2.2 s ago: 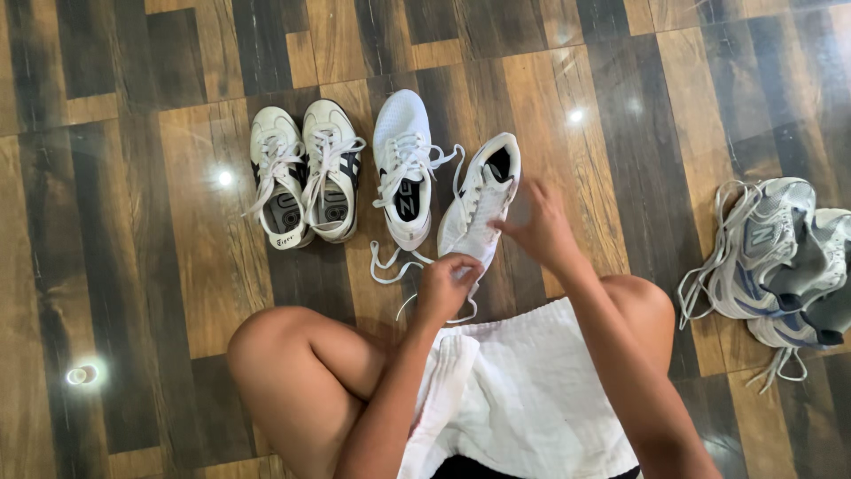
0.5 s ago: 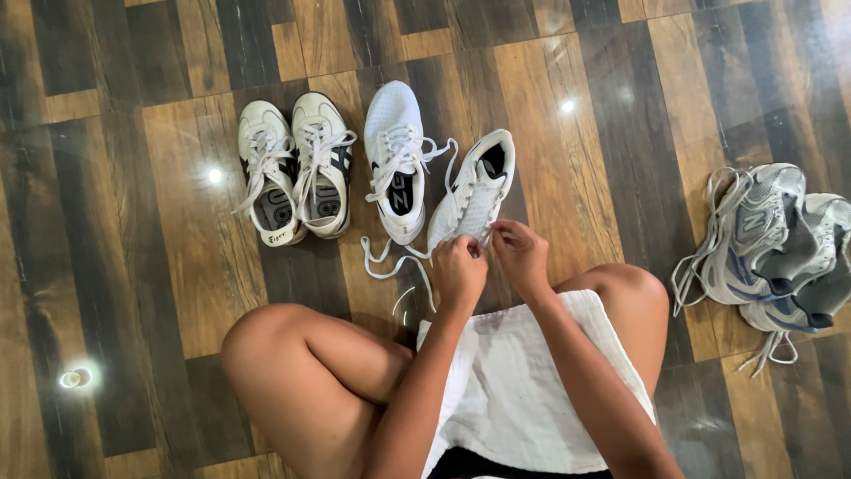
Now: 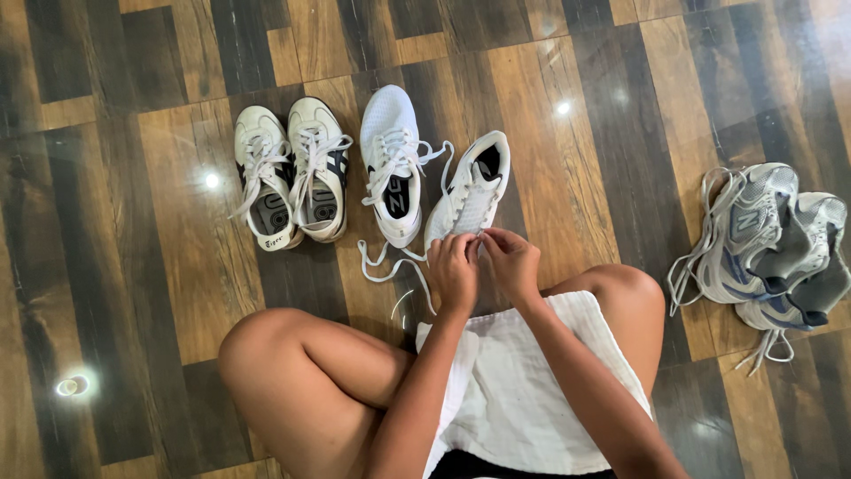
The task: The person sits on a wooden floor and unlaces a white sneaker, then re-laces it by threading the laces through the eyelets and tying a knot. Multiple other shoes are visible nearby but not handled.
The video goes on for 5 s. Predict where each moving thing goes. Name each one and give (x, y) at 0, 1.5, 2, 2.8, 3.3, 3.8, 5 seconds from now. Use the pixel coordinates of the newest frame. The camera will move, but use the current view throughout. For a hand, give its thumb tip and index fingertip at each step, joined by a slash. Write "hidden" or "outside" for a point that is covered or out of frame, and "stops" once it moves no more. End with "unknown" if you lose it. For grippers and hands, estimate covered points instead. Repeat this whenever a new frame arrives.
white sneaker: (468, 197) (472, 201) (469, 204) (479, 217) stops
white shoelace: (396, 267) (497, 225) (513, 183) (521, 164) (517, 171) (519, 178) (553, 173)
left hand: (478, 239)/(473, 238) (490, 264)/(482, 235) (488, 270)/(479, 236) (434, 252)/(422, 240) (449, 263)/(441, 270) (451, 238)/(443, 228) (530, 17)/(543, 38)
right hand: (486, 236)/(488, 232) (490, 240)/(488, 232) (525, 188)/(522, 187) (572, 166)/(559, 175) (487, 263)/(486, 273) (520, 223)/(511, 234) (630, 50)/(590, 44)

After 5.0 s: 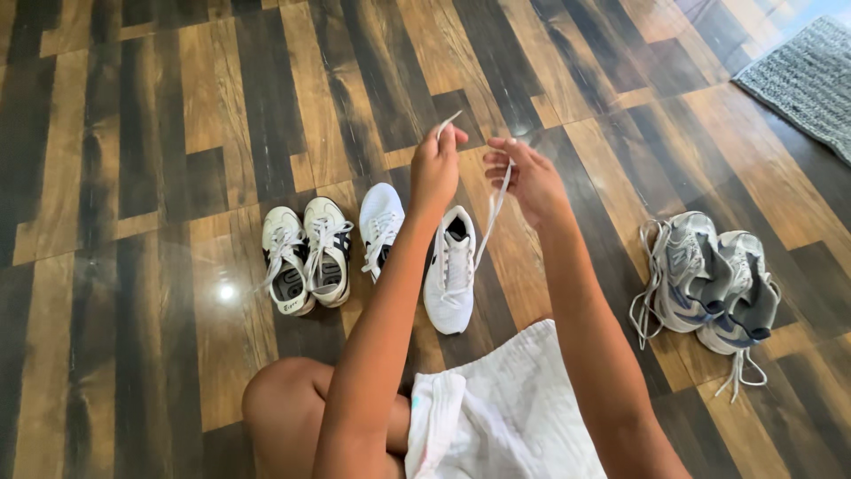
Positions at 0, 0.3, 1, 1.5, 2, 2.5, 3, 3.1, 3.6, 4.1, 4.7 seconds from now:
white sneaker: (451, 270) (451, 270) (451, 270) (451, 270) (451, 270) (451, 259) (462, 260) (461, 260) (465, 265) (465, 286) (465, 286)
white shoelace: (489, 224) (496, 211) (502, 221) (500, 181) (495, 203) (488, 232) (491, 250) (490, 248) (493, 240) stops
left hand: (449, 129)/(462, 140) (444, 86)/(463, 103) (370, 22)/(376, 48) (470, 15)/(488, 13) (435, 250)/(428, 246) (434, 267)/(428, 269) (436, 270)/(434, 273) (434, 268)/(432, 271) (423, 246)/(415, 257) (428, 211)/(432, 208) (433, 212)/(433, 210)
right hand: (514, 142)/(493, 143) (521, 129)/(504, 125) (541, 135)/(530, 124) (515, 90)/(498, 76) (453, 245)/(453, 227) (442, 303)/(466, 265) (448, 313)/(490, 287) (448, 314)/(490, 287) (451, 314)/(497, 289) (510, 203)/(511, 200) (493, 196)/(497, 184)

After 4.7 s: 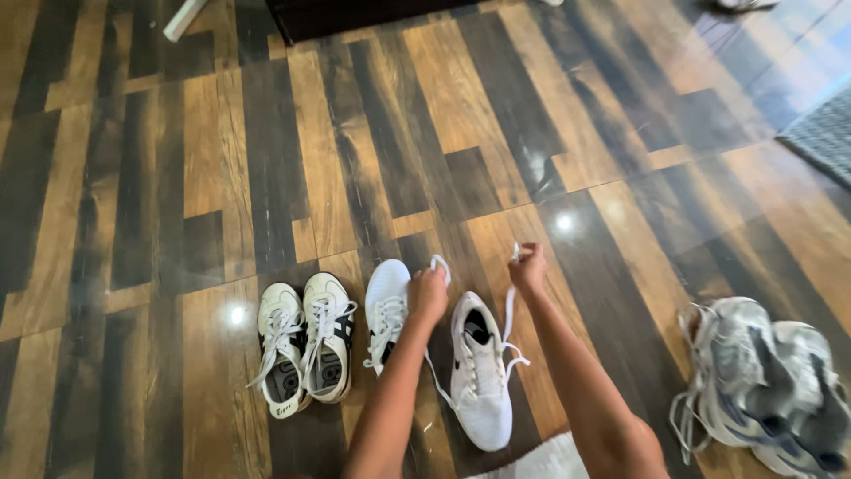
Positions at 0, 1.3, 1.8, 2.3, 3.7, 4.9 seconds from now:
white sneaker: (480, 373) (480, 373) (480, 373) (480, 373) (480, 373) (482, 352)
white shoelace: (509, 313) (518, 283) (523, 297) (549, 357) (545, 366) (536, 361)
left hand: (442, 279)/(442, 275) (566, 124)/(556, 98) unknown
right hand: (512, 256)/(517, 242) (586, 108)/(581, 80) (614, 103)/(616, 109) (627, 178)/(618, 197) (487, 393)/(483, 390) (488, 390)/(488, 387)

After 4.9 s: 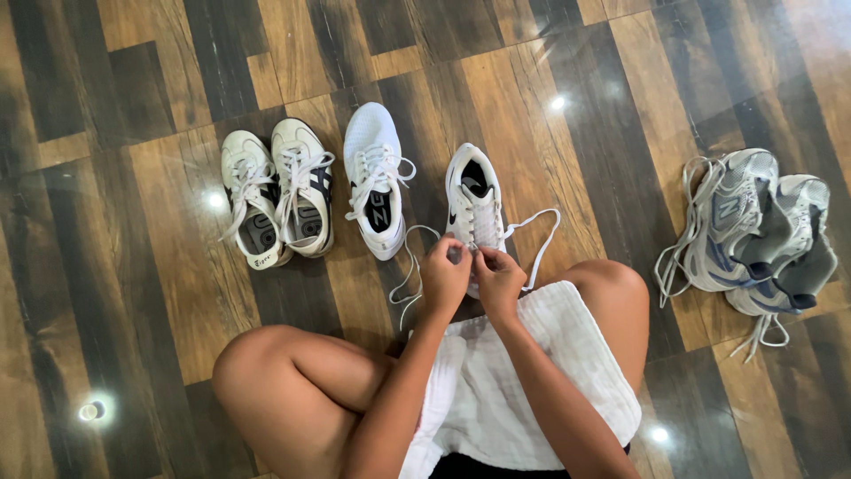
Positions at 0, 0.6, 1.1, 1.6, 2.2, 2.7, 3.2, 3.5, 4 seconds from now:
white shoelace: (532, 221) (538, 221) (540, 222) (543, 222) (542, 223) (467, 231) (452, 208) (450, 166) (441, 171)
left hand: (467, 245)/(459, 240) (463, 245)/(457, 243) (465, 249)/(460, 246) (467, 244)/(463, 227) (475, 228)/(468, 232) (459, 164)/(453, 158) (455, 161)/(462, 165) (436, 76)/(440, 82) (421, 149)/(415, 148)
right hand: (479, 251)/(479, 248) (479, 249)/(476, 247) (474, 245)/(473, 243) (475, 248)/(476, 240) (476, 244)/(480, 236) (467, 193)/(464, 192) (489, 187)/(498, 183) (474, 293)/(473, 286) (511, 238)/(506, 230)

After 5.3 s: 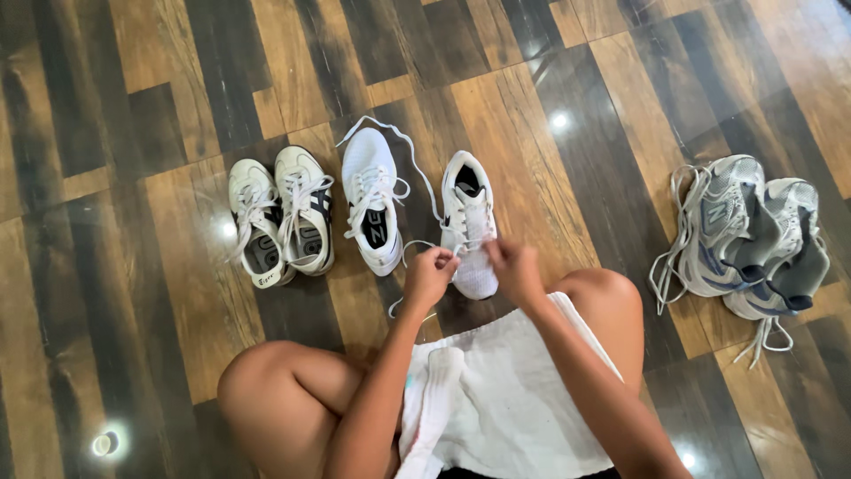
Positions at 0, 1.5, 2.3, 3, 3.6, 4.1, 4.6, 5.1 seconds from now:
white shoelace: (445, 239) (425, 252) (415, 266) (403, 275) (425, 266) (431, 269) stops
left hand: (459, 259)/(452, 258) (443, 269)/(438, 258) (359, 262)/(370, 258) (346, 275)/(363, 281) (444, 268)/(436, 275) (442, 271)/(443, 292) (427, 291)/(424, 311) (423, 294)/(418, 313)
right hand: (486, 244)/(487, 248) (452, 268)/(447, 258) (449, 261)/(452, 260) (444, 266)/(441, 257) (448, 272)/(442, 263) (450, 271)/(441, 263) (436, 283)/(425, 264) (434, 287)/(422, 271)

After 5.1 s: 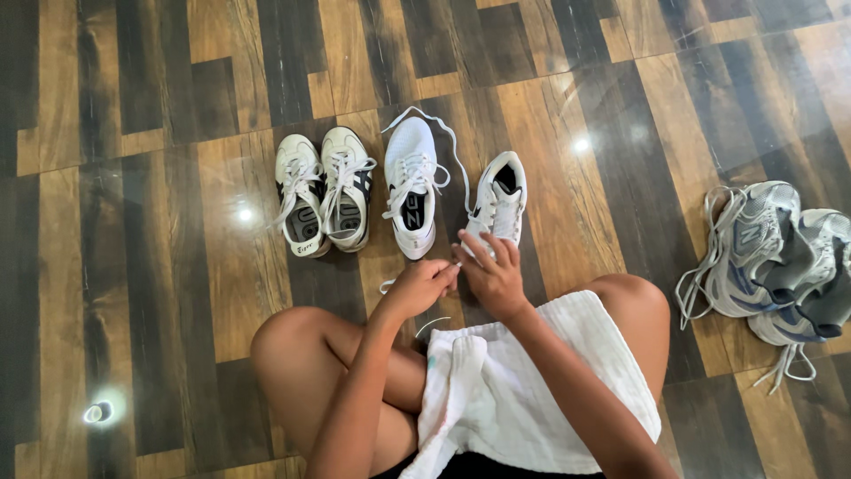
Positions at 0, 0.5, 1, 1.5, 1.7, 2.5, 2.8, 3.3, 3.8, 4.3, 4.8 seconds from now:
white shoelace: (463, 250) (457, 249) (451, 253) (441, 250) (432, 262) (418, 277) (419, 278) (454, 253) (441, 263) stops
left hand: (456, 270)/(449, 289) (451, 265)/(445, 285) (439, 268)/(433, 289) (387, 276)/(384, 296) (383, 285)/(378, 303) (397, 287)/(391, 310) (395, 288)/(392, 310) (486, 265)/(495, 262) (504, 242)/(501, 237) stops
right hand: (467, 265)/(457, 248) (471, 247)/(465, 237) (457, 267)/(448, 255) (499, 234)/(492, 224) (464, 260)/(456, 247) (421, 281)/(418, 261) (434, 281)/(429, 264) (441, 303)/(440, 287) (525, 228)/(528, 223) (514, 224)/(519, 239) (514, 224)/(512, 243)

